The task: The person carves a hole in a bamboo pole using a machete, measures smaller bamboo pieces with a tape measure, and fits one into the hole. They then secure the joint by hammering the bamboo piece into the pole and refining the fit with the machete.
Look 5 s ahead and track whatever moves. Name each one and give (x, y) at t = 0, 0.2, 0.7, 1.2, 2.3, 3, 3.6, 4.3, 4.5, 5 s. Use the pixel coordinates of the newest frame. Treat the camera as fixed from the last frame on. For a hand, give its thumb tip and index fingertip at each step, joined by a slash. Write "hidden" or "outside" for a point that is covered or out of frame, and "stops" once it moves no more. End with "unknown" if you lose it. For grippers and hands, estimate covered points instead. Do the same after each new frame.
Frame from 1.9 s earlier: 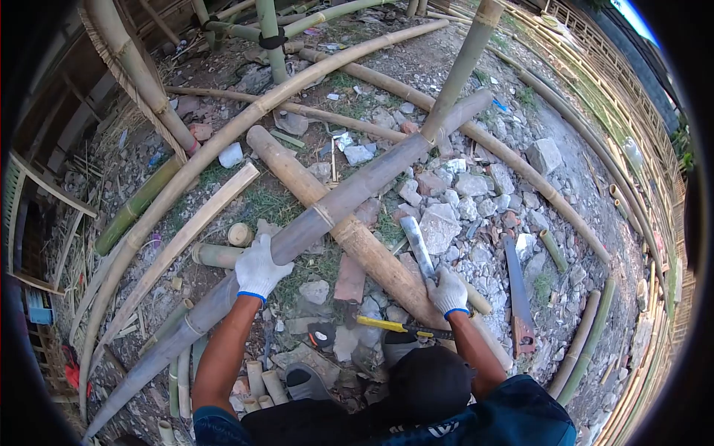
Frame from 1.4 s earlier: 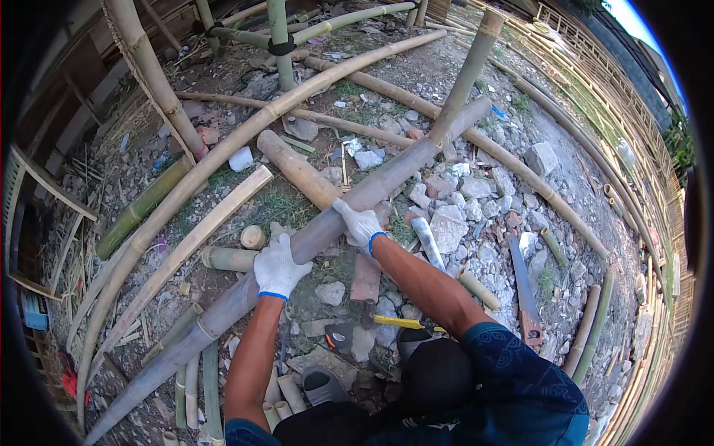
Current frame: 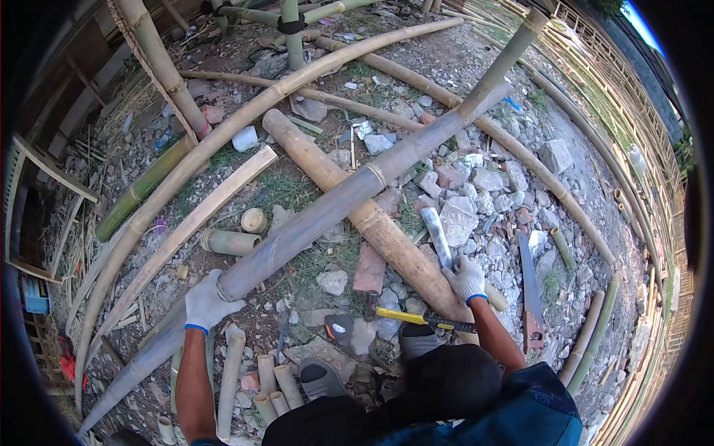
long grey bamboo pole with a side peg: (312, 221) (311, 223) (310, 224) (314, 220) (314, 221) (311, 227) (306, 230) stops
machete with a black handle: (443, 251) (444, 253) (453, 243) (397, 178) (419, 139) (473, 138) (398, 158) (510, 129) (393, 159) (404, 114)
right hand: (443, 266)/(455, 258) (445, 276)/(459, 267) (463, 264)/(472, 258) (407, 197)/(409, 196) (425, 157)/(424, 162) (431, 169)/(430, 174) (412, 172)/(414, 168) (451, 150)/(450, 155) (411, 180)/(413, 174) (418, 141)/(419, 146)

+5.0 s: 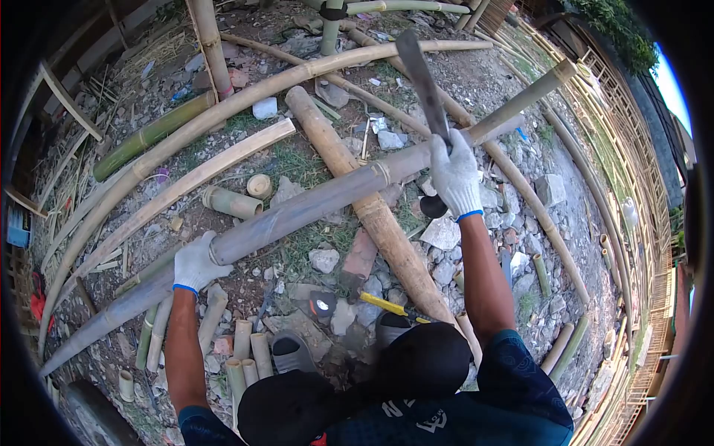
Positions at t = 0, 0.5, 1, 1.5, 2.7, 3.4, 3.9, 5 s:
machete with a black handle: (435, 115) (464, 101) (496, 95) (541, 121) (445, 118) (460, 148) (385, 191) (515, 107)
right hand: (438, 142)/(437, 146) (460, 129)/(455, 135) (467, 127)/(462, 134) (486, 138)/(477, 141) (447, 144)/(447, 151) (434, 182)/(431, 180) (397, 207)/(403, 207) (479, 140)/(470, 149)

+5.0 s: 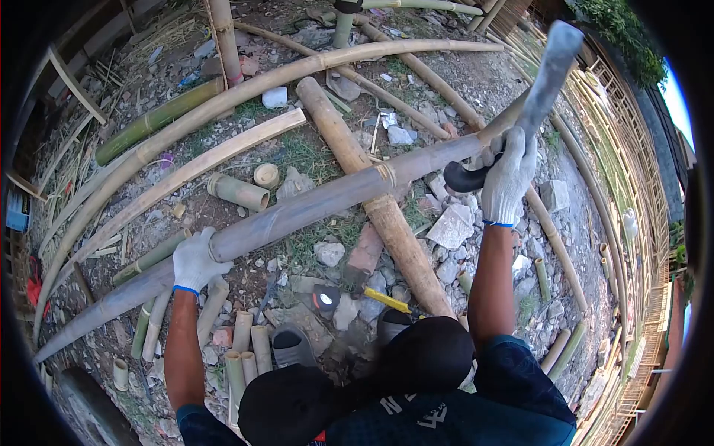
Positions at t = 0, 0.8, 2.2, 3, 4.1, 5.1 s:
long grey bamboo pole with a side peg: (309, 207) (326, 195) (315, 201) stops
machete with a black handle: (533, 111) (405, 176) (542, 81) (406, 68) (541, 73) (538, 112)
left hand: (229, 267)/(213, 237) (247, 256)/(229, 225) (245, 257)/(227, 229) (245, 254)/(227, 226) stops
right hand: (496, 141)/(487, 149) (413, 205)/(425, 205) (422, 131)/(429, 126) (416, 136)/(430, 131) (432, 124)/(440, 129) (429, 154)/(435, 157)

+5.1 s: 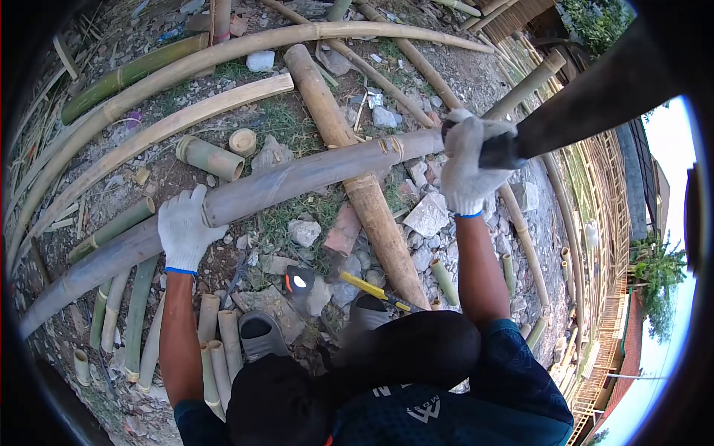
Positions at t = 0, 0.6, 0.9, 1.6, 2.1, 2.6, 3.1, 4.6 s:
machete with a black handle: (558, 120) (388, 155) (523, 74) (391, 144) (404, 107) (425, 80) (492, 76) (385, 152)
left hand: (220, 230)/(203, 191) (222, 230)/(203, 194) (223, 229)/(204, 194) (223, 222)/(203, 186) (226, 235)/(207, 198) (227, 233)/(208, 195) (229, 235)/(210, 194) (236, 233)/(219, 197)
right hand: (445, 138)/(448, 142) (406, 193)/(412, 178) (446, 128)/(450, 133) (408, 189)/(413, 175) (416, 179)/(423, 167) (422, 152)/(435, 147) (440, 143)/(450, 144) (386, 200)/(397, 191)

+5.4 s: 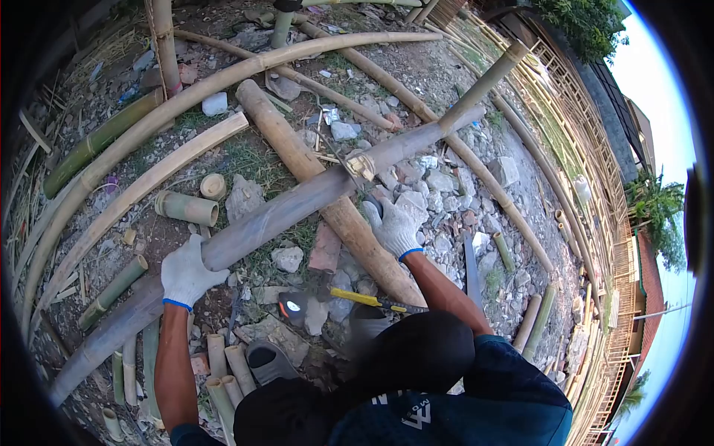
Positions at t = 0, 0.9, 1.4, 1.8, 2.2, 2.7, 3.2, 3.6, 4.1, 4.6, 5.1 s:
machete with a black handle: (353, 178) (356, 170) (356, 154) (357, 169) (348, 160) (352, 166) (353, 154) (353, 169) (362, 107) (397, 99) (418, 131)
right hand: (366, 211)/(378, 206) (374, 192)/(381, 186) (384, 191)/(387, 186) (372, 195)/(378, 196) (362, 202)/(372, 191) (373, 201)/(379, 197) (384, 194)/(384, 188) (382, 204)/(385, 197) (389, 179)/(387, 184) (382, 188)/(382, 183) (385, 197)/(386, 189)

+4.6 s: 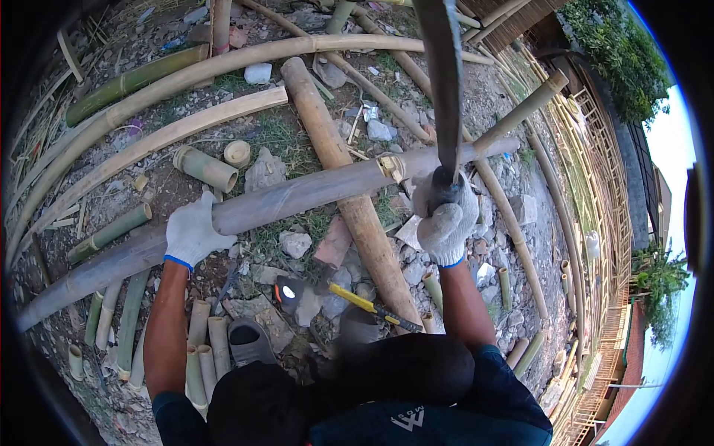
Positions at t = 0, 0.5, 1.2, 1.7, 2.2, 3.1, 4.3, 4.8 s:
machete with a black handle: (447, 111) (458, 148) (576, 201) (531, 183) (405, 174) (394, 181) (404, 158) (386, 190)
right hand: (413, 196)/(412, 191) (410, 206)/(413, 198) (545, 198)/(524, 201) (495, 199)/(481, 197) (430, 210)/(431, 208) (393, 225)/(390, 227) (407, 217)/(422, 206) (396, 222)/(406, 211)

